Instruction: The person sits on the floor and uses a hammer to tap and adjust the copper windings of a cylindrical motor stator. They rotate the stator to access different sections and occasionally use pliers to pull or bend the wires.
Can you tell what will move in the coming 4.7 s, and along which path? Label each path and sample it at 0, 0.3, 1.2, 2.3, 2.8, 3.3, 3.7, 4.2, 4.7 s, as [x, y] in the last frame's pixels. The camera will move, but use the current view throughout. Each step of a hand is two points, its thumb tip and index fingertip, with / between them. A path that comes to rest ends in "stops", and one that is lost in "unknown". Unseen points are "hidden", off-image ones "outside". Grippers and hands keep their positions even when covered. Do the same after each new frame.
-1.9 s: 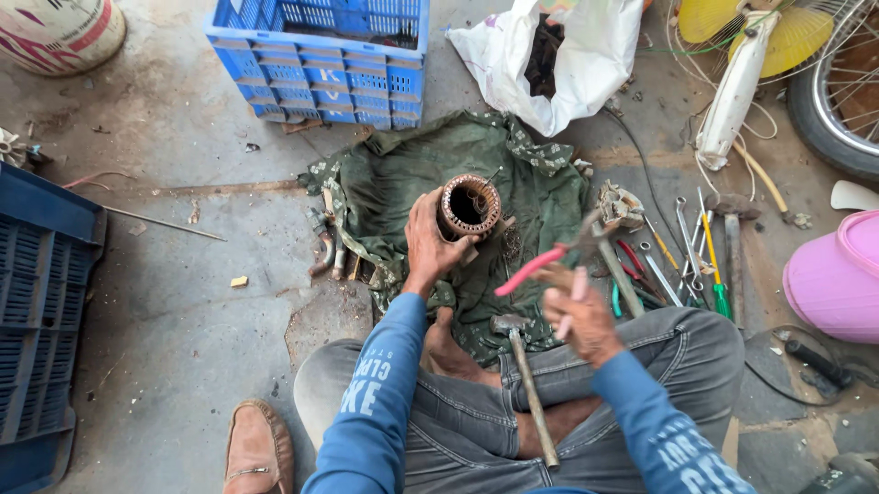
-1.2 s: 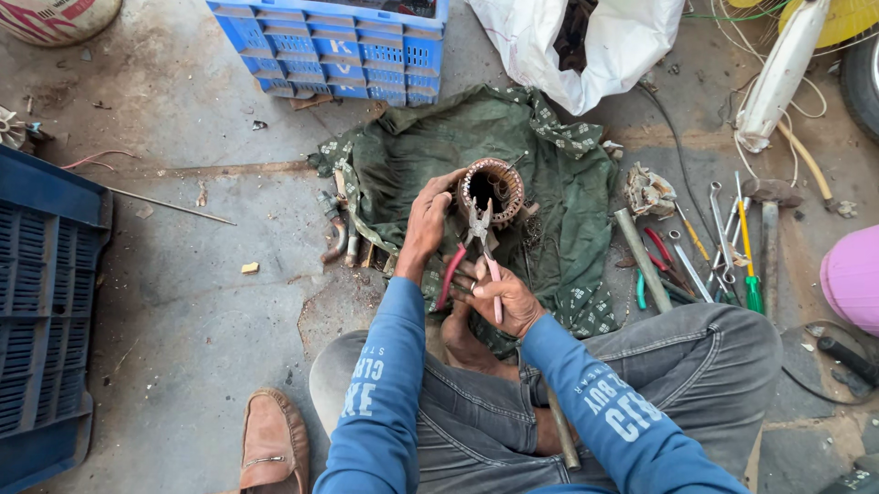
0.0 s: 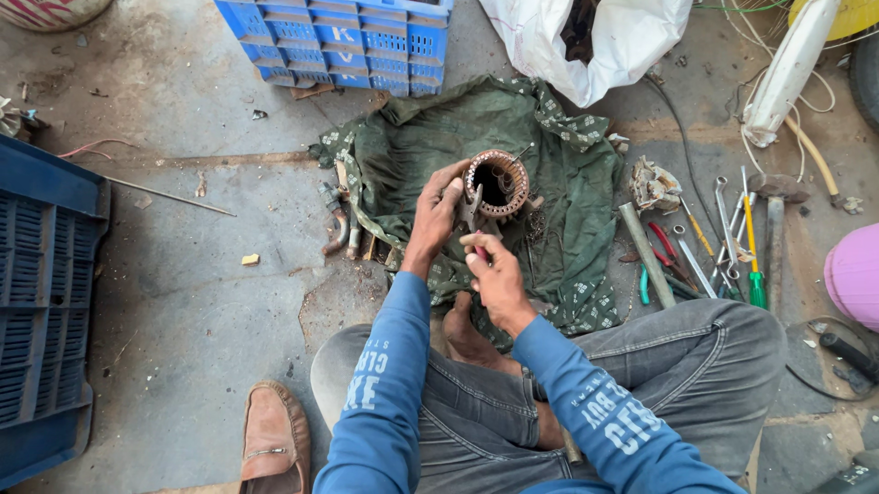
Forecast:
pliers with red and pink handles: [475, 229] [474, 237] [468, 232] [479, 217] [531, 272] [523, 299] [586, 259] [589, 278] [589, 278]
thin metal punch pin: hidden hidden hidden hidden hidden [483, 216] [454, 191] [447, 189] [433, 183]
left hand: [464, 178]/[471, 153] [465, 192]/[476, 159] [461, 194]/[479, 157] [498, 186]/[472, 140] [501, 243]/[498, 202] [474, 212]/[474, 201] [442, 181]/[443, 173] [443, 180]/[439, 165] [441, 177]/[436, 165]
right hand: [468, 260]/[465, 243] [479, 256]/[489, 248] [464, 251]/[450, 236] [482, 216]/[454, 215] [533, 282]/[502, 282] [540, 315]/[494, 299] [566, 271]/[588, 255] [470, 212]/[540, 157] [473, 211]/[529, 139]

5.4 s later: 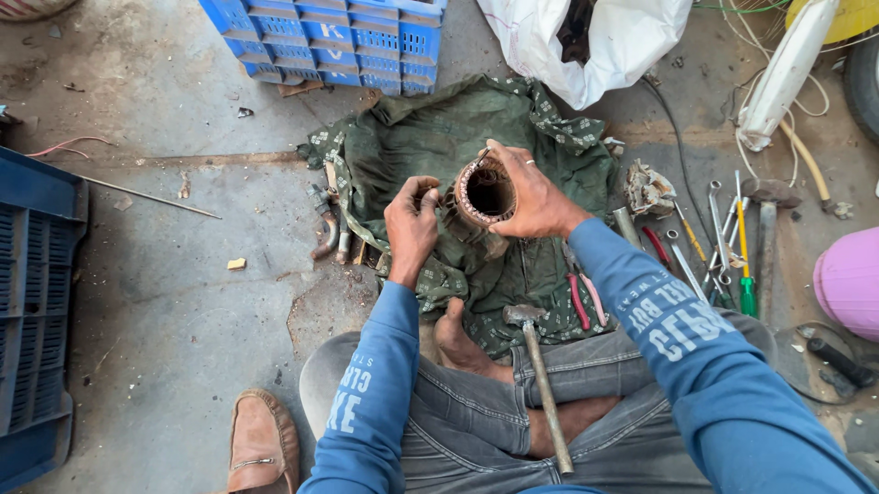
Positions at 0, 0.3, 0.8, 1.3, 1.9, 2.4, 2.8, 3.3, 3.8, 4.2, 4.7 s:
small hammer with metal handle: [541, 381] [541, 381] [541, 381] [541, 381] [541, 381] [551, 384] [549, 384] [546, 383] [572, 348] [602, 325] [603, 288]
thin metal punch pin: hidden hidden hidden [442, 194] [477, 202] [505, 209] [506, 208] [508, 207] [509, 207] hidden hidden
left hand: [432, 190]/[433, 182] [441, 193]/[442, 187] [444, 197]/[446, 190] [445, 189]/[440, 181] [496, 216]/[501, 204] [503, 211]/[506, 200] [502, 212]/[509, 200] [503, 215]/[517, 200] [497, 215]/[509, 202] [502, 214]/[510, 208] [499, 219]/[508, 211]
right hand: [493, 226]/[491, 139] [493, 234]/[492, 138] [495, 232]/[491, 144] [493, 229]/[490, 152] [526, 280]/[561, 222] [525, 354]/[540, 313] [521, 357]/[540, 335] [519, 354]/[535, 341] [543, 333]/[537, 322] [555, 323]/[571, 289] [545, 288]/[558, 246]

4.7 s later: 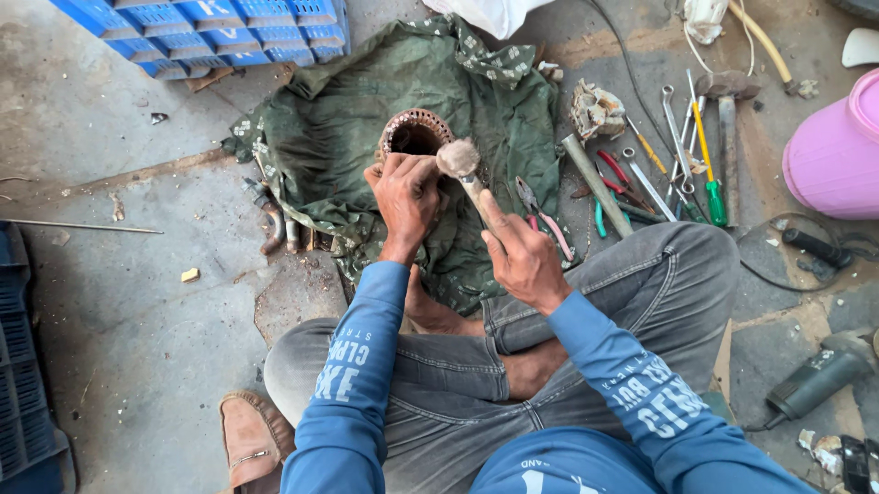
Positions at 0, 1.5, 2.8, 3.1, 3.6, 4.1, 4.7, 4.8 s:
small hammer with metal handle: [497, 226] [505, 217] [499, 214] [501, 212] [495, 215] [515, 232] [534, 252] [532, 252]
right hand: [486, 234]/[487, 189] [495, 232]/[501, 187] [492, 233]/[494, 192] [491, 233]/[494, 191] [488, 233]/[489, 190] [510, 247]/[513, 205] [526, 271]/[529, 231] [524, 271]/[525, 231]

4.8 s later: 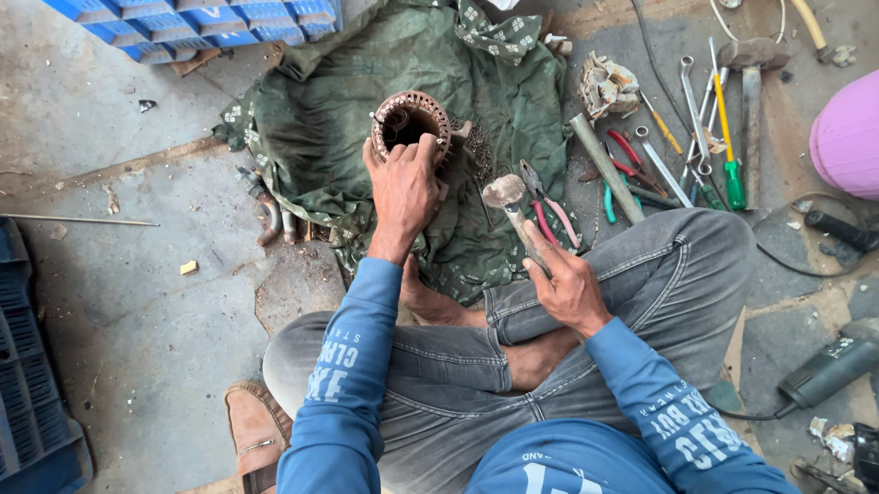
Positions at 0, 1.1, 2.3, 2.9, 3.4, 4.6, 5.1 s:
small hammer with metal handle: [533, 247] [523, 250] [517, 258] [521, 252] [499, 218] [518, 235] [516, 233]
left hand: [435, 170]/[430, 146] [439, 154]/[435, 153] [422, 154]/[428, 144] [434, 159]/[435, 145] [431, 162]/[434, 159] [428, 160]/[430, 148] [430, 154]/[428, 151]
right hand: [527, 261]/[528, 219] [518, 266]/[518, 226] [514, 276]/[510, 234] [517, 269]/[514, 227] [491, 233]/[493, 192] [508, 247]/[510, 204] [505, 246]/[508, 204]

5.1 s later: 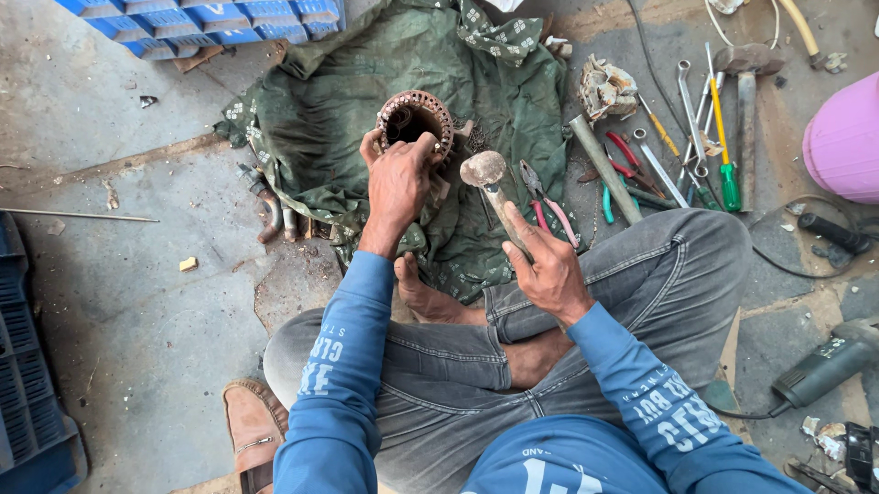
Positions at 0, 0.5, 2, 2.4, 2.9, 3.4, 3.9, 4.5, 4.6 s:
small hammer with metal handle: [516, 231] [515, 227] [487, 221] [507, 230] [518, 241] [516, 244] [514, 249] [489, 287] [488, 285]
left hand: [432, 152]/[430, 149] [436, 164]/[434, 152] [424, 163]/[432, 156] [430, 157]/[428, 145] [421, 143]/[415, 142] [423, 161]/[423, 153] [416, 138]/[419, 129] [362, 139]/[370, 152] [372, 136]/[378, 157]
right hand: [506, 243]/[509, 201] [506, 241]/[508, 199] [485, 227]/[481, 189] [502, 235]/[506, 193] [512, 248]/[514, 208] [509, 252]/[510, 211] [510, 255]/[511, 212] [477, 266]/[490, 259] [477, 272]/[495, 262]

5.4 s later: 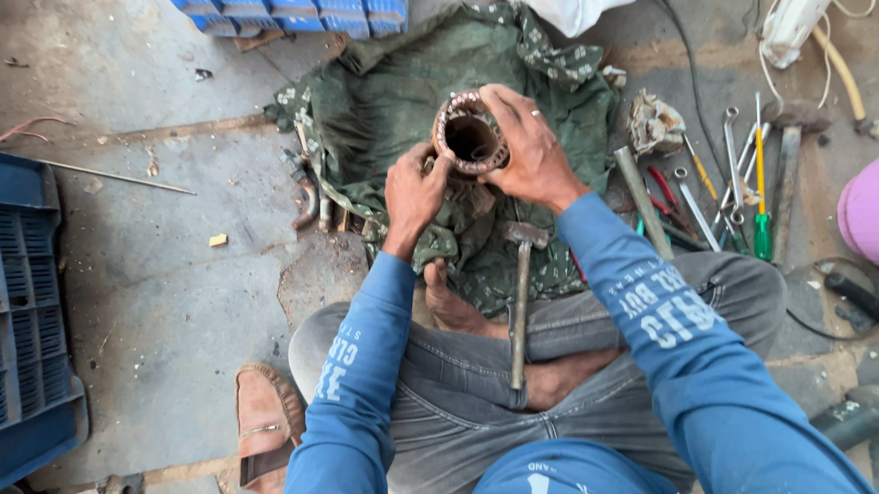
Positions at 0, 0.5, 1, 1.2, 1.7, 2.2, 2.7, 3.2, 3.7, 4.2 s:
left hand: [450, 151]/[438, 146] [445, 153]/[431, 143] [441, 148]/[428, 138] [440, 147]/[429, 138] [442, 145]/[425, 136] [425, 148]/[433, 131] [459, 153]/[456, 140] [463, 161]/[463, 149] [463, 158]/[460, 149] [470, 165]/[467, 155]
right hand: [479, 174]/[487, 92] [478, 176]/[489, 99] [466, 186]/[485, 89] [463, 183]/[485, 87] [466, 176]/[485, 85] [467, 175]/[485, 85] [466, 171]/[485, 83] [467, 170]/[481, 79] [474, 180]/[480, 89] [474, 183]/[479, 90]

